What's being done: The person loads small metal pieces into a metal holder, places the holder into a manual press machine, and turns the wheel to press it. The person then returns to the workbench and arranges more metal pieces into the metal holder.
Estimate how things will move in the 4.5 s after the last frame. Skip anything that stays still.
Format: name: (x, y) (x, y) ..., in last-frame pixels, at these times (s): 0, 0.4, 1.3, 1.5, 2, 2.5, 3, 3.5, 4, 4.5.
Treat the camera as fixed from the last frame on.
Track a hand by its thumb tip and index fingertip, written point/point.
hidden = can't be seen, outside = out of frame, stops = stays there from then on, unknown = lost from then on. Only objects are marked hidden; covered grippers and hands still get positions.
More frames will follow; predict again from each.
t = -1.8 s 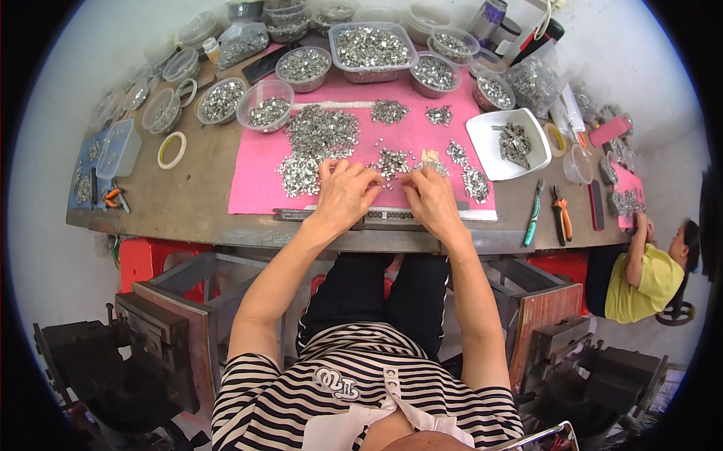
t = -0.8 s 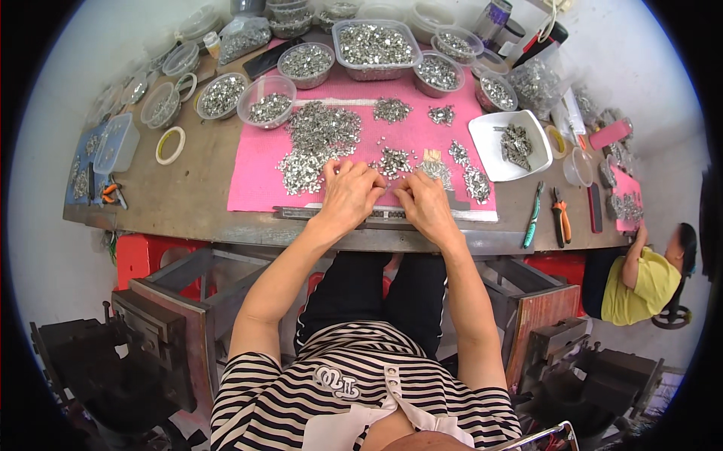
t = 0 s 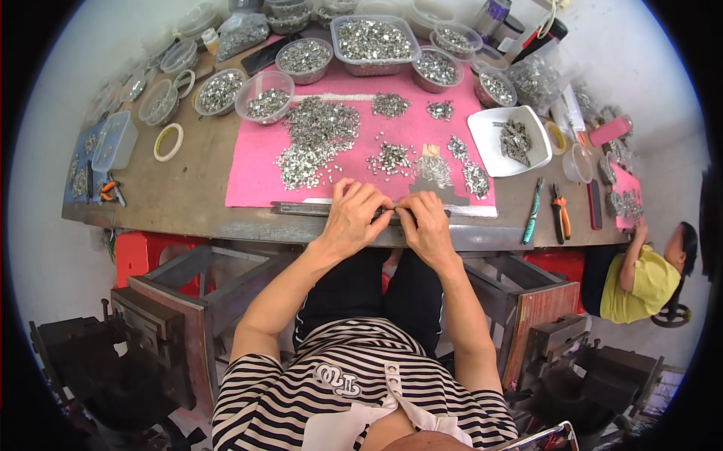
left hand: (387, 213)/(386, 206) (384, 213)/(383, 204) (393, 207)/(389, 196) (398, 206)/(390, 193) (387, 173)/(384, 169) (395, 190)/(392, 188) (403, 210)/(403, 205) (393, 194)/(381, 163) (396, 200)/(385, 167) (381, 189)/(382, 179)
right hand: (401, 210)/(403, 207) (395, 182)/(395, 177) (407, 203)/(408, 198) (408, 180)/(410, 174) (409, 208)/(413, 202) (408, 184)/(409, 179) (415, 198)/(418, 195) (414, 209)/(417, 206) (410, 187)/(410, 177) (416, 188)/(412, 181)

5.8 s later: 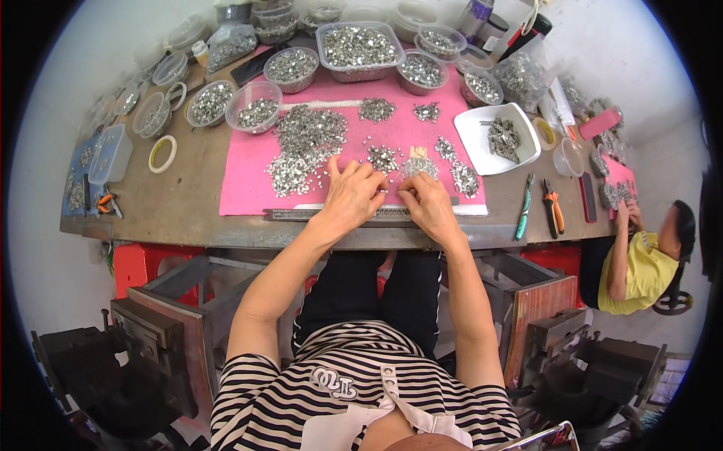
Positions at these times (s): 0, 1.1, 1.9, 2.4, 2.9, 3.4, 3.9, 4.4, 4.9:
dark slotted metal holder: (381, 218) (381, 218) (405, 218) (428, 223) (413, 220) (399, 212) (406, 214) (395, 215) (391, 216)
long flat metal strip: (306, 214) (306, 214) (316, 221) (402, 213) (398, 217) (391, 214) (397, 217) (389, 217) (389, 216)
left hand: (381, 192)/(379, 189) (356, 202)/(358, 195) (290, 234)/(282, 209) (385, 226)/(391, 201) (383, 232)/(388, 208) stops
right hand: (403, 193)/(405, 189) (407, 194)/(411, 191) (431, 204)/(436, 199) (431, 215)/(432, 210) (433, 212)/(431, 209) (429, 123)/(436, 125) (432, 126)/(438, 128) (415, 222)/(418, 216) (418, 222)/(418, 217)

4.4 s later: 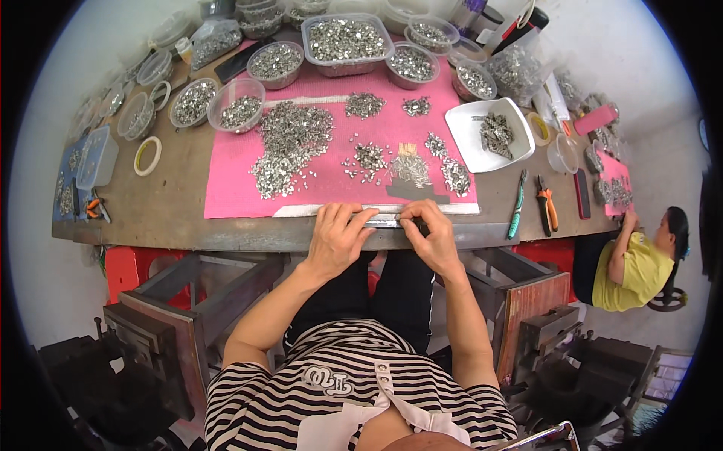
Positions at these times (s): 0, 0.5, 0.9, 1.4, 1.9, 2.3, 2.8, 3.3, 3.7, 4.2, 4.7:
left hand: (370, 230)/(375, 210) (370, 229)/(375, 207) (359, 158)/(359, 149) (360, 112)/(355, 111) (355, 188)/(354, 186) (351, 198)/(351, 195) (348, 199)/(348, 196) (380, 212)/(380, 210) (388, 218)/(388, 214) stops
right hand: (405, 222)/(408, 216) (408, 222)/(409, 217) (416, 219)/(414, 213) (417, 213)/(415, 210) (416, 186)/(416, 183) (427, 190)/(429, 185) (398, 181)/(395, 176) (391, 179)/(394, 176) (412, 197)/(415, 195) (412, 198)/(415, 196) (417, 199)/(420, 198)

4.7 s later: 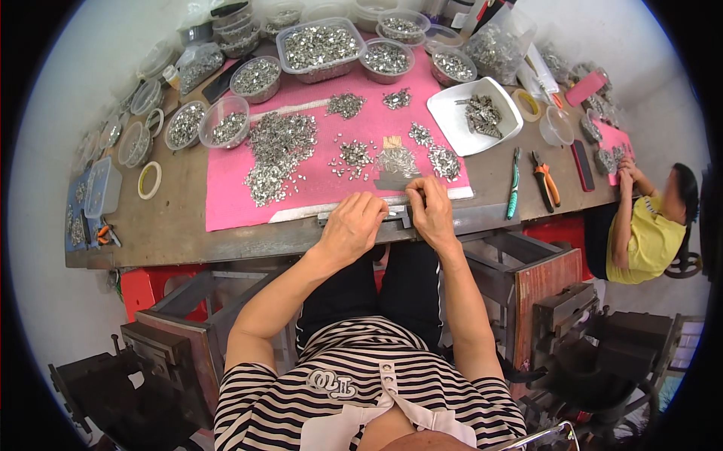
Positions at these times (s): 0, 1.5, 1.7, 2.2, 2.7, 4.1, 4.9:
dark slotted metal holder: (391, 219) (381, 216) (374, 217) (374, 215) (366, 218) (348, 218) (334, 221)
long flat metal strip: (391, 213) (380, 211) (373, 212) (372, 211) (362, 213) (332, 217) (332, 217)
left hand: (381, 215)/(380, 209) (389, 219)/(384, 199) (379, 223)/(376, 200) (379, 223)/(377, 198) (373, 217)/(372, 195) (340, 181)/(341, 178) (306, 186)/(308, 179)
right hand: (409, 191)/(412, 189) (401, 211)/(405, 207) (396, 211)/(400, 208) (396, 212)/(398, 208) (394, 217)/(395, 212) (401, 198)/(404, 197) (357, 185)/(358, 182)

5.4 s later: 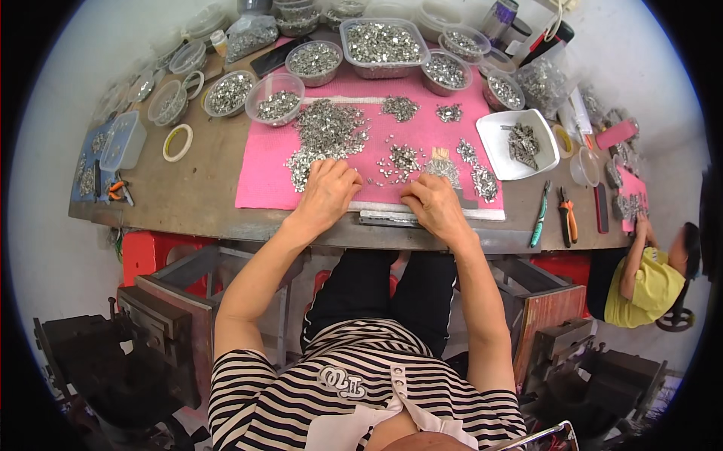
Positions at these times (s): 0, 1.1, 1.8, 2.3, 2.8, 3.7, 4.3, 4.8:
left hand: (359, 187)/(358, 182) (393, 213)/(393, 209) (397, 224)/(397, 217) (401, 206)/(400, 196) (390, 203)/(395, 198) (364, 195)/(363, 193) stops
right hand: (406, 197)/(407, 194) (410, 195)/(415, 190) (420, 191)/(423, 189) (416, 192)/(414, 192) (421, 182)/(418, 183) (419, 204)/(421, 199) (412, 222)/(413, 217) (387, 185)/(389, 181)

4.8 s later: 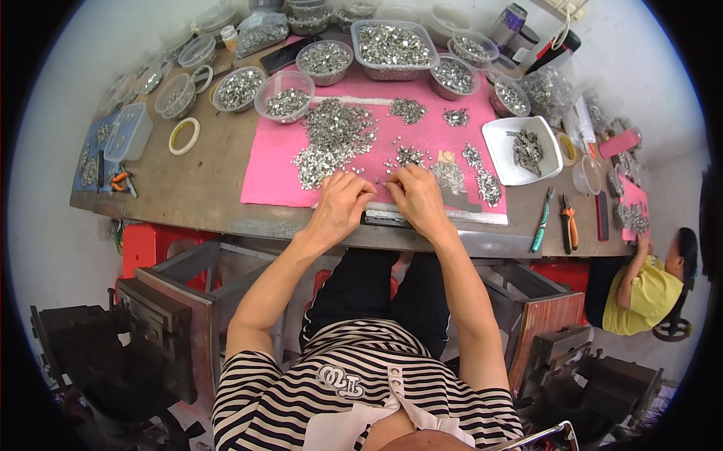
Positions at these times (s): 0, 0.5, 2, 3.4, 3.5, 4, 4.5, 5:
left hand: (370, 196)/(370, 193) (401, 218)/(401, 215) (397, 186)/(393, 182) (387, 206)/(389, 203) (406, 217)/(407, 213) (409, 222)/(409, 218) (366, 185)/(369, 178) (363, 180)/(361, 176)
right hand: (391, 185)/(393, 182) (423, 196)/(427, 193) (453, 95)/(455, 96) (423, 192)/(427, 189) (423, 196)/(425, 192) (423, 196)/(424, 193) (431, 205)/(434, 200) (422, 220)/(426, 217)

